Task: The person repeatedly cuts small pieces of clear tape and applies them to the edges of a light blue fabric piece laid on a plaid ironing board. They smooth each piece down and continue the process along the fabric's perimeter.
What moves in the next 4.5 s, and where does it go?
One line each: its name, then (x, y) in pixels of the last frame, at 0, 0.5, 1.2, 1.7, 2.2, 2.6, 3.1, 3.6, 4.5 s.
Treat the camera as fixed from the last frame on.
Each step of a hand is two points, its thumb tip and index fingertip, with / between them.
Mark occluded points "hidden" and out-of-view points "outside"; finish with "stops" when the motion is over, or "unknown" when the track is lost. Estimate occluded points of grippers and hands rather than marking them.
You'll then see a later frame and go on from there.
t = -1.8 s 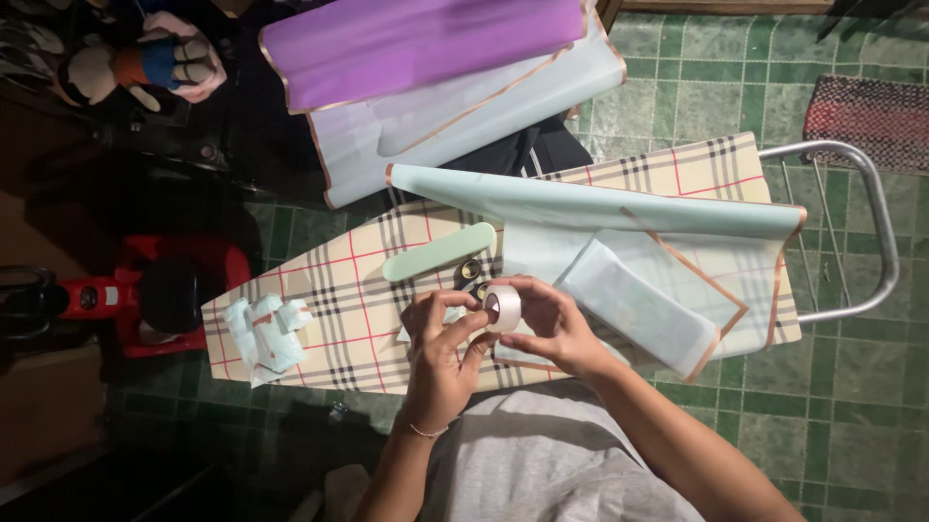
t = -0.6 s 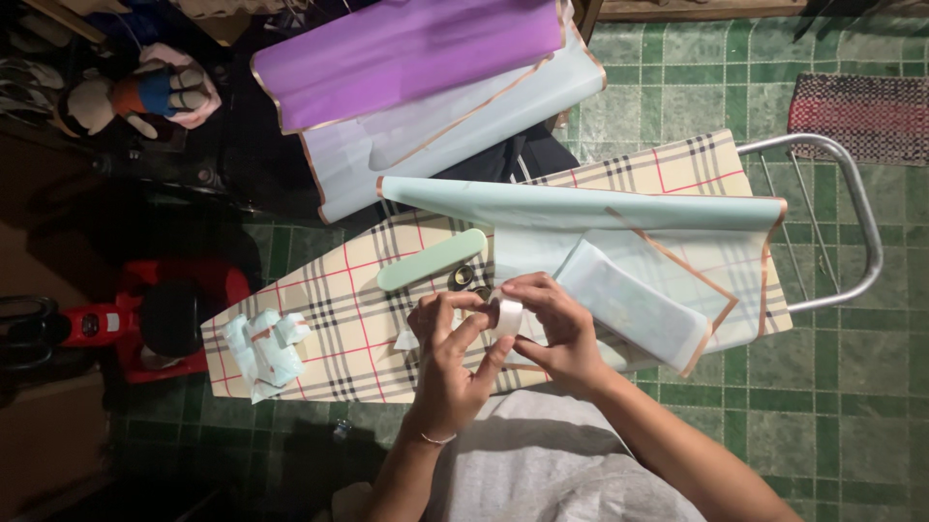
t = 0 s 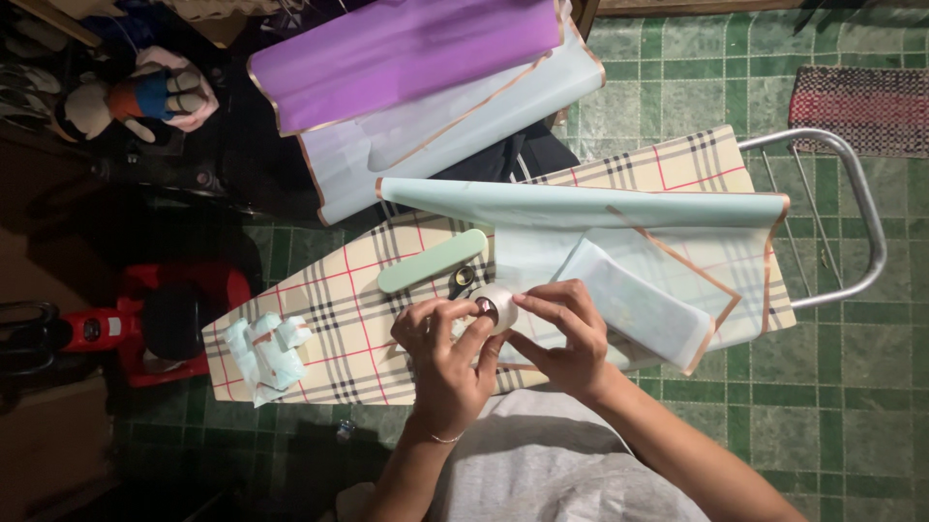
roll of clear tape: (493, 309) (492, 312) (493, 315) (493, 312) (503, 319) (517, 320) (502, 320) (480, 346) (447, 341)
black-handled scissors: (460, 289) (460, 289) (460, 289) (460, 289) (460, 289) (460, 289) (460, 289) (460, 289) (499, 323)
left hand: (503, 331)/(490, 323) (504, 338)/(494, 323) (504, 337)/(493, 329) (504, 335)/(491, 326) (515, 332)/(492, 324) (521, 339)/(502, 322) (508, 330)/(483, 314) (490, 352)/(478, 300) (462, 341)/(445, 285)
right hand: (508, 330)/(520, 295) (512, 327)/(526, 307) (520, 329)/(520, 303) (524, 320)/(526, 306) (546, 314)/(544, 305) (544, 296)/(550, 288) (538, 302)/(541, 290) (494, 270)/(484, 257) (533, 335)/(536, 326)

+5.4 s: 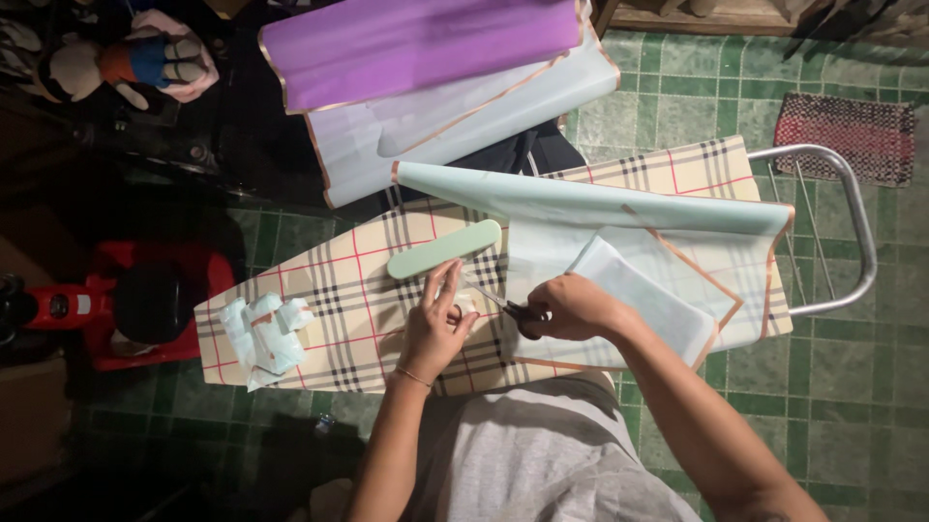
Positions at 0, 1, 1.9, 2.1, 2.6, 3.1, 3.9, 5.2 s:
black-handled scissors: (511, 309) (524, 285) (560, 260) stops
small light blue wrapping sheet with copper edge: (656, 293) (656, 293) (662, 278) (640, 280) (631, 292) (633, 298) (622, 297) (616, 300)
small piece of clear tape: hidden (484, 257) (630, 259) (654, 263) (673, 293) (691, 272) (719, 238) (674, 233)
left hand: (478, 315)/(460, 260) (492, 316)/(475, 257) (601, 300)/(611, 227) (588, 283)/(584, 221) (603, 316)/(636, 277) (631, 255)/(650, 247) (609, 261)/(617, 260) (590, 269)/(597, 268)
right hand: (526, 328)/(543, 319) (531, 290)/(529, 287) (633, 264)/(633, 270) (655, 266)/(655, 271) (675, 294)/(676, 302) (699, 288)/(692, 275) (656, 308)/(730, 243) (644, 305)/(689, 234)

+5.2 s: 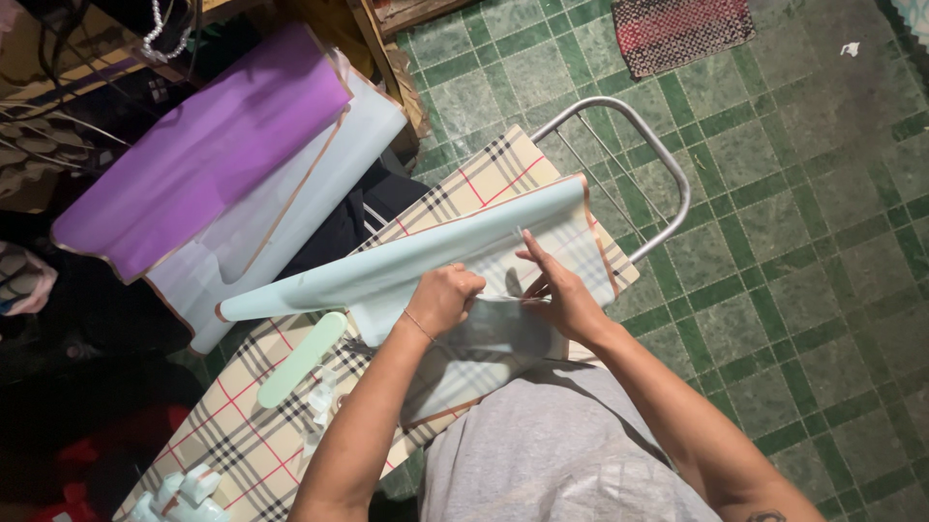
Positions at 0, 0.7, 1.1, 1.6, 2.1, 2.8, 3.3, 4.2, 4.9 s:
small light blue wrapping sheet with copper edge: (496, 320) (502, 305) (511, 304) (507, 303) (505, 303) (503, 307) (504, 309) stops
small piece of clear tape: (520, 232) (575, 208) (573, 254) (561, 315) (548, 333) (547, 301) (544, 297) (547, 305) (559, 315)
left hand: (467, 296)/(469, 296) (483, 291)/(478, 261) (503, 346)/(508, 296) (527, 343)/(522, 322) (526, 343)/(520, 318) (554, 320)/(532, 297) (541, 303)/(538, 292) (516, 322)/(503, 312) (517, 340)/(515, 324)
right hand: (528, 308)/(529, 230) (546, 270)/(581, 210) (585, 269)/(576, 248) (570, 315)/(565, 318) (550, 334)/(554, 334) (573, 287)/(552, 303) (569, 299)/(554, 296) (557, 306)/(573, 306) (565, 313)/(583, 316)

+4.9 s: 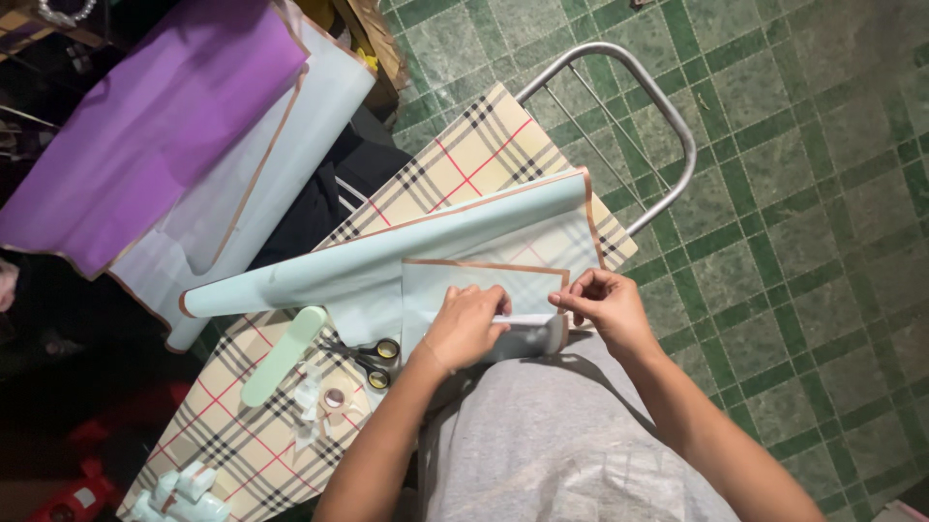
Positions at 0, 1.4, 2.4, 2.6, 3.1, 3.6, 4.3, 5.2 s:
small light blue wrapping sheet with copper edge: (489, 304) (463, 294) (467, 293) (467, 291) (470, 289) (474, 287) (460, 310) (429, 341)
dark pink case: hidden (515, 317) (522, 315) (522, 314) (527, 309) (533, 306) hidden hidden
small piece of clear tape: (549, 300) (533, 326) (539, 321) hidden hidden hidden hidden hidden
left hand: (507, 328)/(503, 312) (526, 333)/(509, 303) (519, 326)/(507, 299) (519, 325)/(507, 298) (520, 329)/(522, 321) (522, 319)/(523, 314) (316, 348)/(307, 332) (345, 409)/(324, 406)
right hand: (555, 297)/(574, 299) (530, 329)/(556, 324) (548, 318)/(562, 304) (561, 305)/(579, 273) (550, 331)/(548, 312) (544, 317)/(551, 315) (433, 302)/(425, 284) (369, 374)/(359, 365)

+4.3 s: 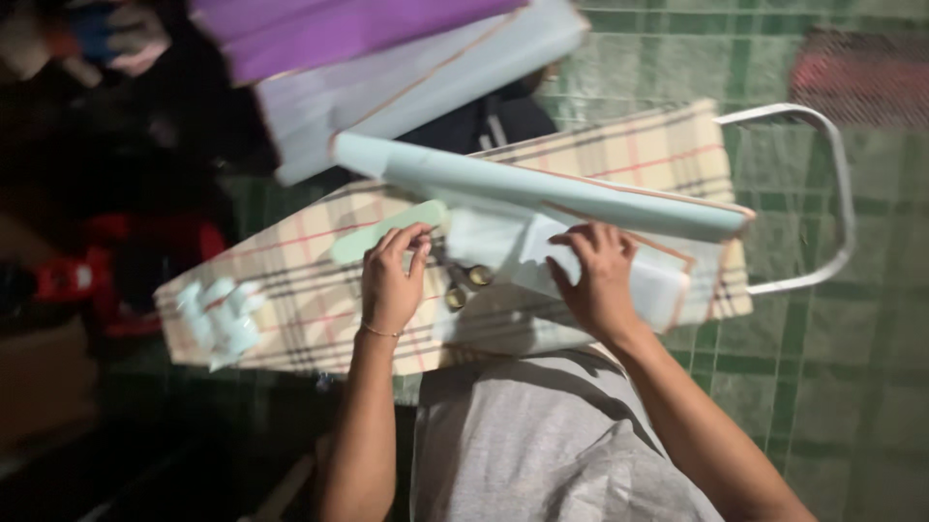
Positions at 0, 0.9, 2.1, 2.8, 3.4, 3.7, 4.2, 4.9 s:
roll of clear tape: hidden (391, 297) (407, 335) (404, 307) (400, 335) (389, 339) (386, 332) (400, 343)
black-handled scissors: (457, 276) (457, 276) (457, 276) (457, 276) (457, 276) (463, 272) (477, 289) (484, 325)
left hand: (427, 246)/(427, 228) (418, 313)/(403, 301) (441, 356)/(417, 343) (434, 315)/(399, 306) (439, 333)/(420, 287) (427, 325)/(405, 282) (417, 326)/(399, 279) (423, 345)/(422, 290)
right hand: (549, 262)/(554, 243) (449, 296)/(447, 282) (438, 299)/(442, 302) (434, 284)/(430, 280) (455, 273)/(468, 259) (467, 297)/(498, 281) (491, 308)/(500, 290) (495, 349)/(520, 339)

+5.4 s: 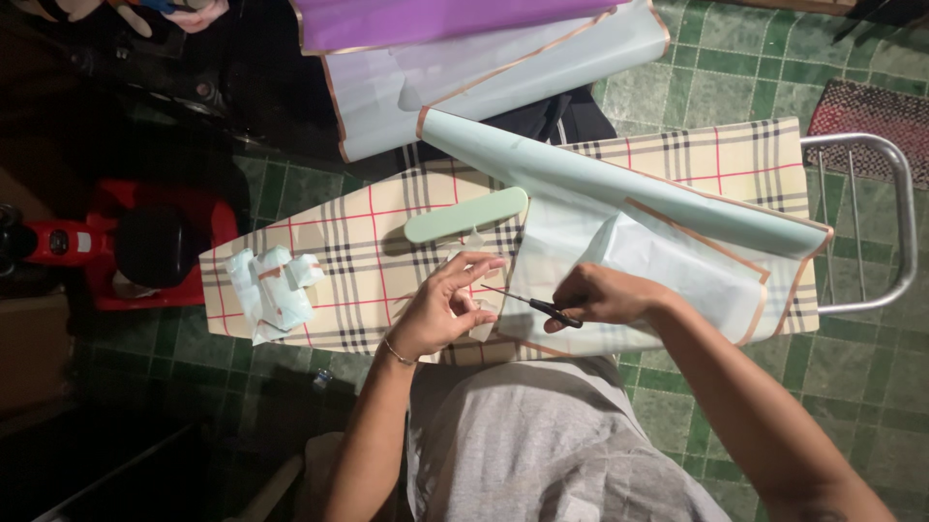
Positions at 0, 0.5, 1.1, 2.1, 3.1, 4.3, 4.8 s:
roll of clear tape: (476, 318) (472, 282) hidden (461, 294) stops
black-handled scissors: (543, 307) (522, 286) (536, 274) stops
small light blue wrapping sheet with copper edge: (681, 271) (681, 271) (681, 271) (658, 285) (642, 293) stops
small piece of clear tape: (498, 273) (480, 238) (548, 236) (693, 246) (660, 250) (640, 299) (615, 304)
left hand: (494, 318)/(501, 257) (489, 295)/(482, 231) (541, 295)/(555, 226) (623, 287)/(646, 249) (602, 296)/(600, 269) (604, 317)/(608, 286) (597, 307)/(604, 286)
right hand: (560, 324)/(559, 323) (546, 288)/(548, 280) (553, 240)/(545, 248) (714, 251)/(696, 248) (660, 282)/(657, 253) (652, 299)/(644, 307) (622, 306)/(625, 317)

